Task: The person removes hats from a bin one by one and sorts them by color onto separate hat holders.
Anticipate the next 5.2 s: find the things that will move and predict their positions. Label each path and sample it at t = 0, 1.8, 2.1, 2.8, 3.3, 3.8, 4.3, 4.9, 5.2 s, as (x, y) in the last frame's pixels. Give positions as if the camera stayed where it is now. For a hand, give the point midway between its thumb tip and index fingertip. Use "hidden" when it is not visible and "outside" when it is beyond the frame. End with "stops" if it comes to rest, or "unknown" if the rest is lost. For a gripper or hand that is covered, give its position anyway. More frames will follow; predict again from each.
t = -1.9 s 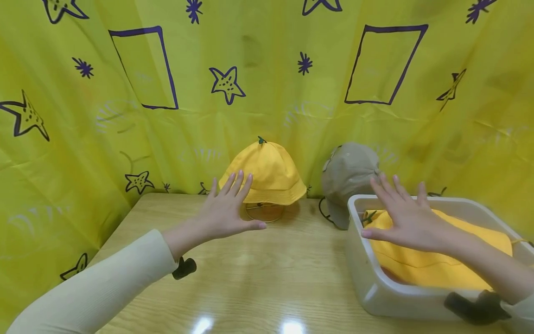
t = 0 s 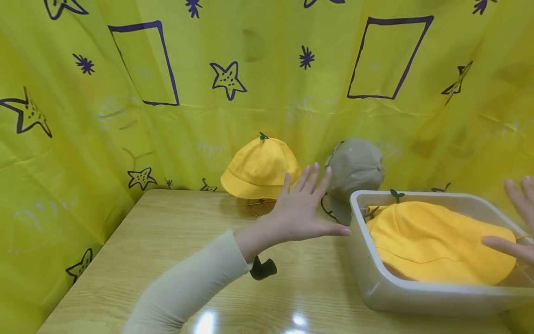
white plastic bin: (441, 257) (441, 256) (440, 256) (433, 255) (425, 255) (418, 255) (410, 256) (397, 255) (388, 255)
yellow bucket hat with green sprout: (438, 243) (441, 243) (441, 242) (434, 241) (425, 242) (417, 242) (407, 242) (393, 242) (384, 242)
left hand: (344, 198) (406, 247) (405, 249) (401, 252) (392, 252) (386, 255) (375, 256) (356, 256) unknown

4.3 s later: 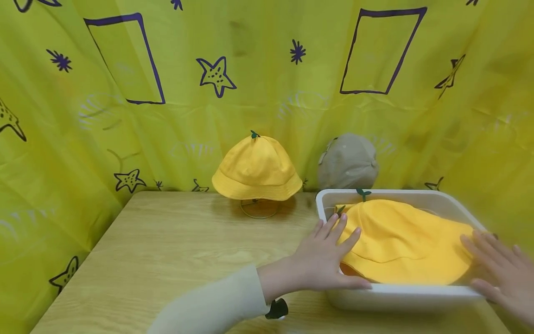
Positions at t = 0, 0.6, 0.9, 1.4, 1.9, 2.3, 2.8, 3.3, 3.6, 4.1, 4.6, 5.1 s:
white plastic bin: (406, 255) (392, 255) (384, 255) (367, 253) (350, 251) (340, 250) (329, 250) (325, 250) (320, 249) (307, 248) (298, 248) (294, 248)
yellow bucket hat with green sprout: (403, 241) (389, 242) (380, 242) (363, 240) (345, 240) (335, 238) (323, 239) (320, 238) (314, 238) (303, 236) (294, 237) (290, 235)
left hand: (370, 257) (352, 257) unknown
right hand: (468, 255) (451, 257) (439, 260) (420, 258) (402, 258) (389, 259) (379, 265) (384, 263) (378, 264) unknown

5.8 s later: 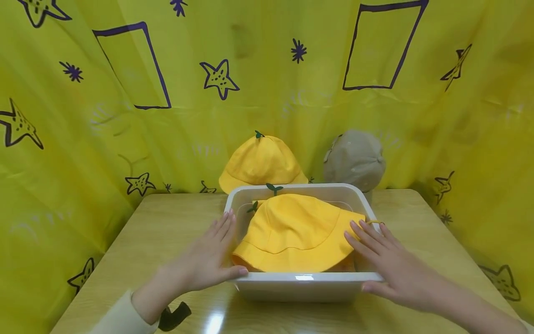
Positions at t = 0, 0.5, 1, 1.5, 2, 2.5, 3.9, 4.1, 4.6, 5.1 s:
yellow bucket hat with green sprout: (295, 233) (292, 232) (290, 232) (291, 233) (292, 233) (292, 233) (295, 233) (297, 226) (311, 201) (304, 188)
right hand: (357, 262) (353, 260) (355, 263) (354, 243) (335, 215) (311, 196) (310, 207) (314, 197) (334, 165) (338, 151)

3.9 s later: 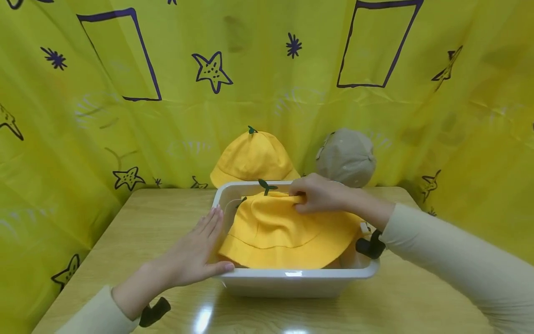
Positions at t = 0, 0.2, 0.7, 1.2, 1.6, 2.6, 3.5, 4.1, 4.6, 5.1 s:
yellow bucket hat with green sprout: (288, 230) (291, 223) (305, 199) (299, 186) (297, 187) (277, 190) (260, 171) (266, 151) (267, 130) (266, 113)
right hand: (303, 204) (307, 194) (328, 163) (332, 148) (331, 149) (317, 155) (285, 206) (342, 165) (346, 147) (342, 128)

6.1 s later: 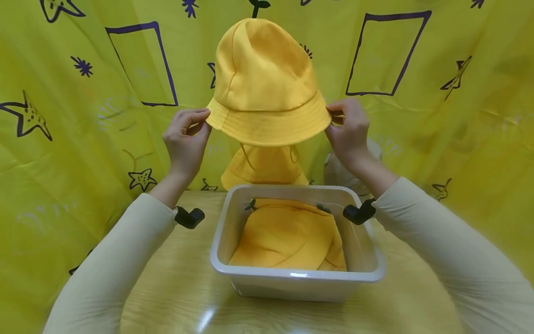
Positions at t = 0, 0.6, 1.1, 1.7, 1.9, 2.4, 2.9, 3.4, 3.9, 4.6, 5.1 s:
yellow bucket hat with green sprout: (267, 85) (262, 101) (262, 127) (262, 141) (263, 150) (264, 156) (264, 157) (264, 156) (262, 152) stops
left hand: (213, 114) (220, 124) (224, 149) (225, 163) (226, 169) (228, 178) (229, 179) (232, 188) (238, 207) (239, 240) (239, 244)
right hand: (332, 110) (316, 122) (312, 143) (310, 156) (309, 162) (307, 170) (309, 174) (305, 176) (297, 184) (289, 207) (293, 221)

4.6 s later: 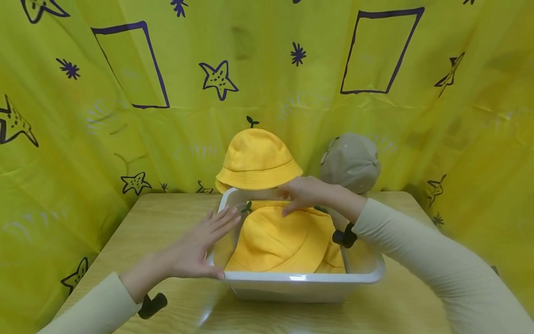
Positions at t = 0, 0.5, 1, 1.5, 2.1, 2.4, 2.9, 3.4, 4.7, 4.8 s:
yellow bucket hat with green sprout: (283, 239) (283, 239) (283, 240) (285, 236) (292, 226) (304, 207) (309, 190) (307, 185) (315, 162) (315, 162)
left hand: (236, 244) (236, 249) (237, 249) (237, 249) (237, 249) (236, 247) (237, 211) (247, 197) (280, 163) (280, 163)
right hand: (285, 208) (290, 222) (289, 219) (296, 212) (315, 198) (328, 183) (352, 167) (362, 155) (304, 197) (300, 198)

